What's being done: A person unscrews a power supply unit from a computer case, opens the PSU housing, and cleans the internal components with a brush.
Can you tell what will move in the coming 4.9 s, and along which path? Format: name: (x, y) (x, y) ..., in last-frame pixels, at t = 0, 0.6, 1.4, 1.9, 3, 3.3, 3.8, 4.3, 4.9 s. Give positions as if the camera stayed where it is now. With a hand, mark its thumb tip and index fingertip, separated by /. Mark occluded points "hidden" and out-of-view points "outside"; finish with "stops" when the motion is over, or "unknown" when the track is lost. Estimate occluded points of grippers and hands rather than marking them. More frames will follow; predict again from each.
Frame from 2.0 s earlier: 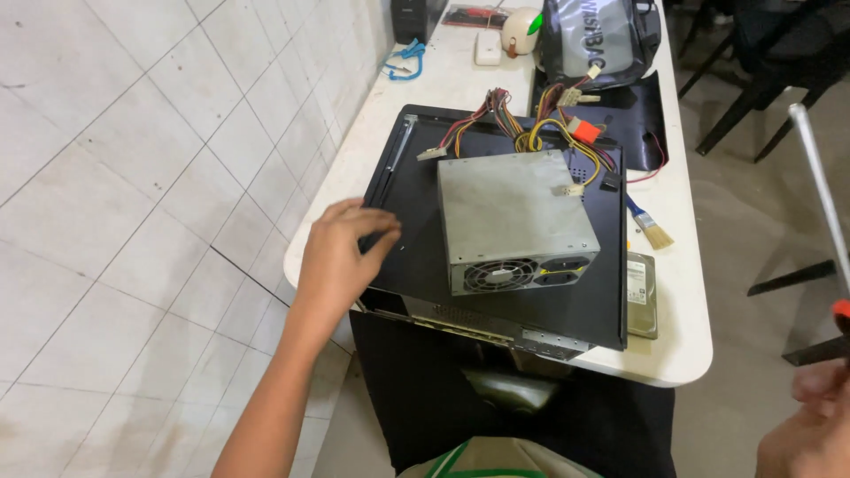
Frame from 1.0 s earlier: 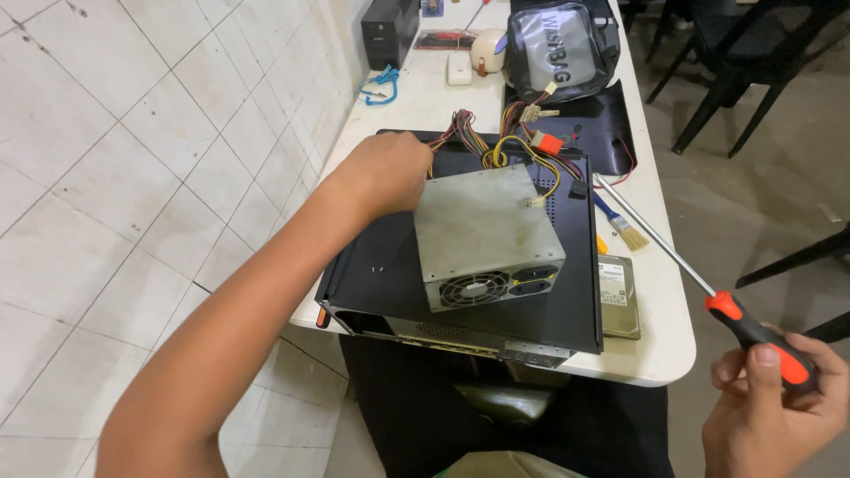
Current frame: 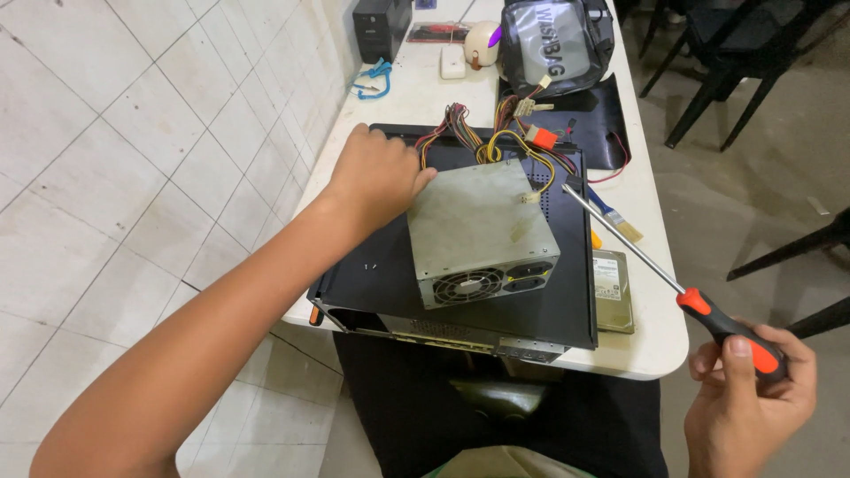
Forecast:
red and black screwdriver: (688, 297) (689, 300) (697, 293) (703, 298) (621, 301) (620, 297) (619, 299) (617, 298) (609, 292)
left hand: (434, 171)/(397, 174) (385, 173)/(399, 188) (350, 254)/(355, 251) (485, 159)/(482, 173) (502, 158)/(490, 165) (491, 147)/(488, 164) (503, 154)/(488, 153) (497, 163)/(488, 163) (498, 144)/(484, 158)
right hand: (736, 336)/(757, 336) (735, 340)/(756, 339) (741, 334)/(766, 336) (746, 339)/(767, 342) (619, 344)/(637, 342) (620, 340)/(636, 340) (614, 343)/(630, 340) (607, 342)/(622, 339) (603, 338)/(616, 337)

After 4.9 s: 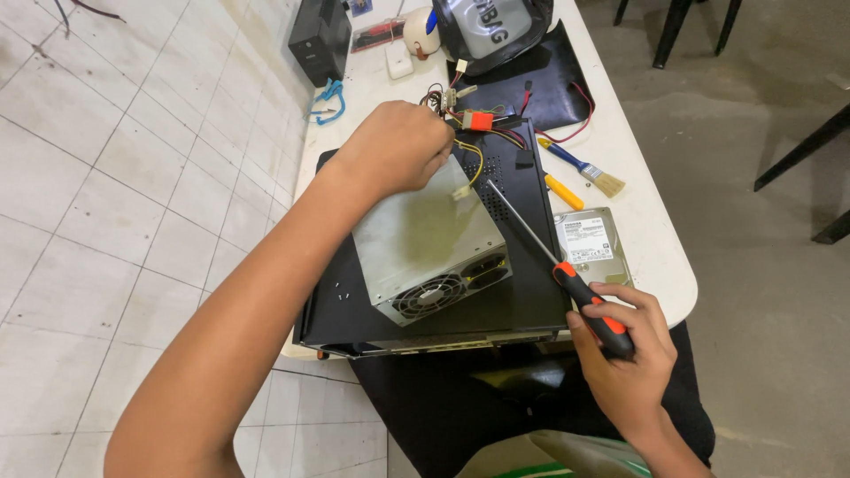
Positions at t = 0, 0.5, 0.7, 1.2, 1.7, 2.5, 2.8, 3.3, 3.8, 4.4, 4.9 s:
red and black screwdriver: (562, 270) (566, 271) (568, 272) (565, 266) (491, 289) (475, 360) stops
grey metal power supply cover: (429, 228) (429, 228) (429, 228) (429, 228) (429, 228) (429, 228) (423, 223) (424, 223) (424, 227) (419, 220) (400, 188)
power supply unit with fan and cables: (438, 262) (438, 262) (438, 262) (438, 262) (438, 262) (438, 262) (434, 258) (433, 260) (429, 267) (425, 282) (460, 247)
left hand: (428, 144)/(418, 161) (441, 149)/(423, 162) (441, 157)/(425, 163) (307, 256)/(308, 274) (322, 310)/(321, 314) (434, 308)/(329, 261) (407, 296)/(352, 259) (408, 285)/(351, 256) (425, 292)/(347, 257) (429, 295)/(331, 251) (404, 277)/(293, 226)
right hand: (576, 313)/(586, 311) (577, 314)/(587, 313) (574, 316)/(589, 313) (557, 313)/(571, 302) (533, 314)/(539, 295) (596, 300)/(601, 237) (486, 264)/(489, 207) (482, 256)/(491, 208) (485, 270)/(489, 214) (486, 270)/(494, 204) (476, 237)/(483, 169)

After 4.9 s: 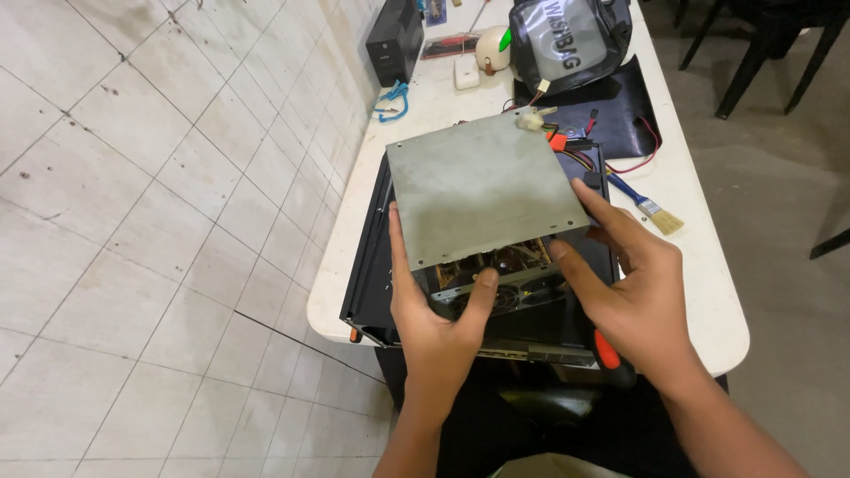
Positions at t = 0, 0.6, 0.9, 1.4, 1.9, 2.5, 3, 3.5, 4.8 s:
grey metal power supply cover: (485, 189) (470, 242) (476, 252) (481, 297) (428, 304) (315, 309) (324, 310) (335, 311) (332, 332)
blue and yellow paintbrush: (643, 203) (643, 203) (643, 203) (643, 203) (643, 203) (643, 203) (643, 203) (634, 192) (697, 327)
left hand: (489, 269)/(390, 206) (483, 451)/(354, 280) (489, 450)/(357, 292) (497, 396)/(376, 315) (368, 395)/(351, 384) (256, 426)/(224, 403) unknown
right hand: (558, 245)/(574, 182) (582, 282)/(639, 237) (588, 190)/(577, 160) (503, 194)/(514, 153) (751, 310)/(740, 317) (711, 329)/(707, 326) (705, 321)/(704, 324) (649, 207)/(662, 197) (741, 326)/(717, 291)

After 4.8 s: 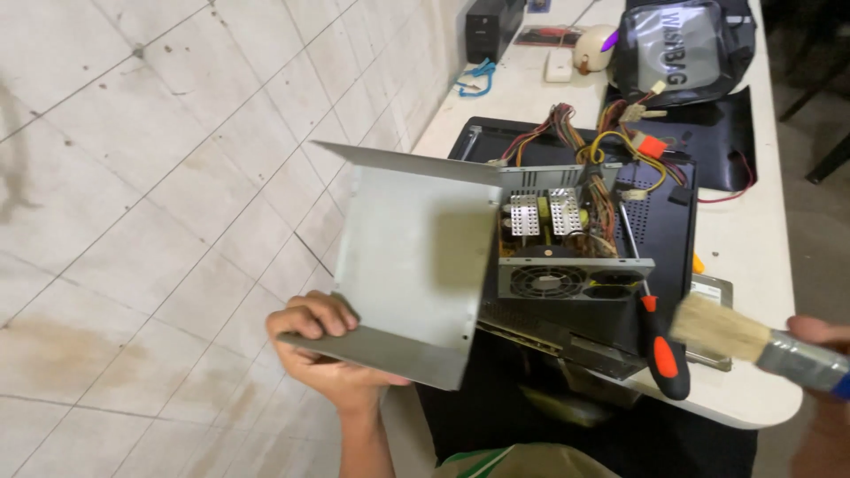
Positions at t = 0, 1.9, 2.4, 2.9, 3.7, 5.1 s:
grey metal power supply cover: (412, 259) hidden hidden (601, 203) (599, 151) (531, 114)
blue and yellow paintbrush: (784, 353) hidden hidden (654, 353) (673, 248) (620, 169)
left hand: (407, 391)/(317, 330) (472, 227)/(464, 216) (452, 244)/(448, 244) (454, 241)/(454, 245) (448, 238)/(450, 242) (391, 214)/(387, 216)

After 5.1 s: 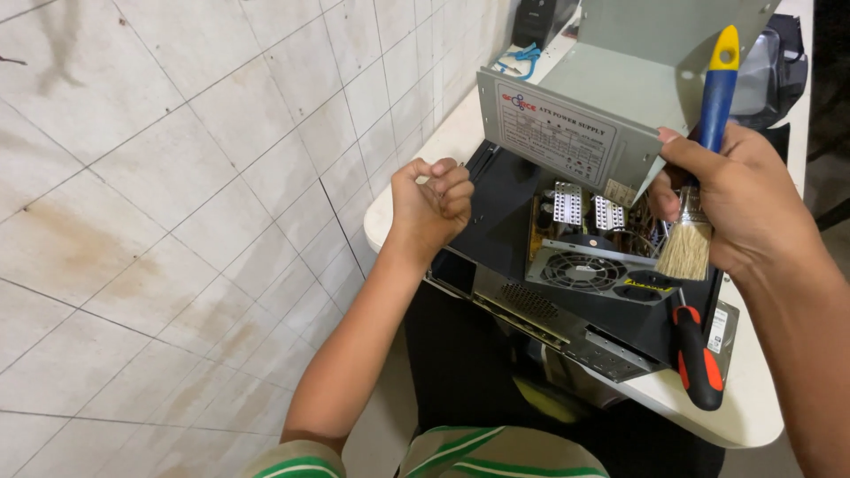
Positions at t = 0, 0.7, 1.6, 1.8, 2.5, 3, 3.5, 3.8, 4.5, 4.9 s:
grey metal power supply cover: (618, 93) (632, 96) (636, 96) (645, 91) (638, 95) (589, 113) (524, 127) (505, 138) (477, 196) (480, 197)
blue and yellow paintbrush: (704, 166) (723, 165) (732, 169) (735, 168) (729, 170) (681, 175) (622, 176) (607, 179) (630, 251) (636, 252)
small screws: (433, 195) hidden (452, 193) hidden hidden hidden hidden hidden hidden (422, 159)
left hand: (436, 174)/(432, 176) (483, 222)/(482, 219) (473, 177)/(472, 170) (487, 188)/(499, 194) (482, 182)/(465, 198) (460, 181)/(475, 168) (442, 183)/(425, 184) (434, 150)/(418, 181) (435, 208)/(442, 210) (468, 161)/(440, 181)
right hand: (656, 135)/(687, 147) (670, 136)/(693, 167) (680, 138)/(714, 168) (685, 136)/(713, 166) (676, 139)/(709, 166) (630, 151)/(660, 173) (580, 156)/(585, 171) (562, 161)/(571, 179) (626, 284)/(635, 253) (629, 282)/(638, 251)

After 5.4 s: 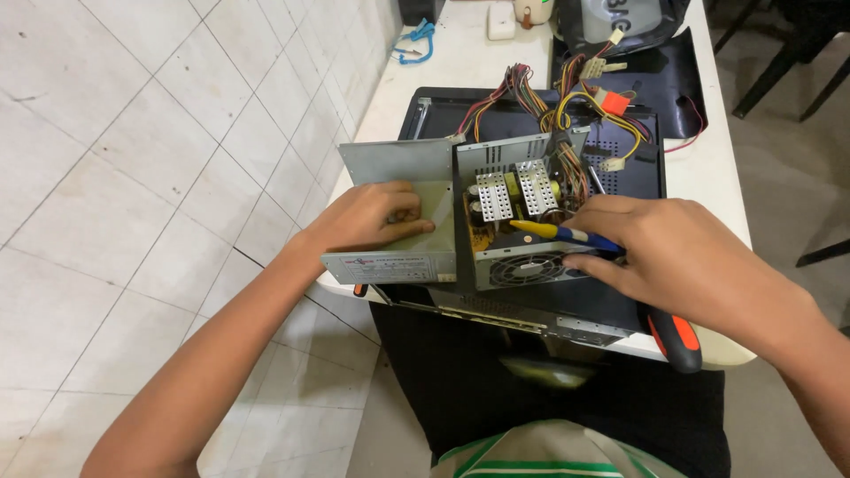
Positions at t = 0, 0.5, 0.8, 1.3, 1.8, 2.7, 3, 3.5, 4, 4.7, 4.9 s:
power supply unit with fan and cables: (525, 210) (527, 206) (525, 207) (548, 211) (559, 210) (538, 206) (549, 207) (544, 204) (520, 217) (516, 220) (510, 223)
blue and yellow paintbrush: (574, 236) (575, 237) (575, 237) (727, 204) outside (761, 244) (654, 153) (529, 129) (465, 152) (451, 165) (447, 165)
small screws: (359, 209) (395, 222) (396, 221) (399, 214) stops
left hand: (433, 225)/(398, 230) (413, 191)/(399, 211) (421, 188)/(414, 211) (294, 123)/(297, 159) (601, 281)/(565, 272) (578, 268)/(571, 234) (578, 269)/(572, 235) (573, 268)/(572, 232) (607, 272)/(611, 228) (605, 273)/(609, 236) (606, 272)/(608, 250)
right hand: (572, 267)/(574, 228) (575, 264)/(574, 227) (573, 264)/(572, 227) (669, 216)/(642, 209) outside/(844, 335) (732, 235)/(725, 252) (629, 168)/(622, 144) (505, 135)/(609, 128) (443, 155)/(505, 177) (430, 170)/(477, 193) (423, 168)/(445, 188)

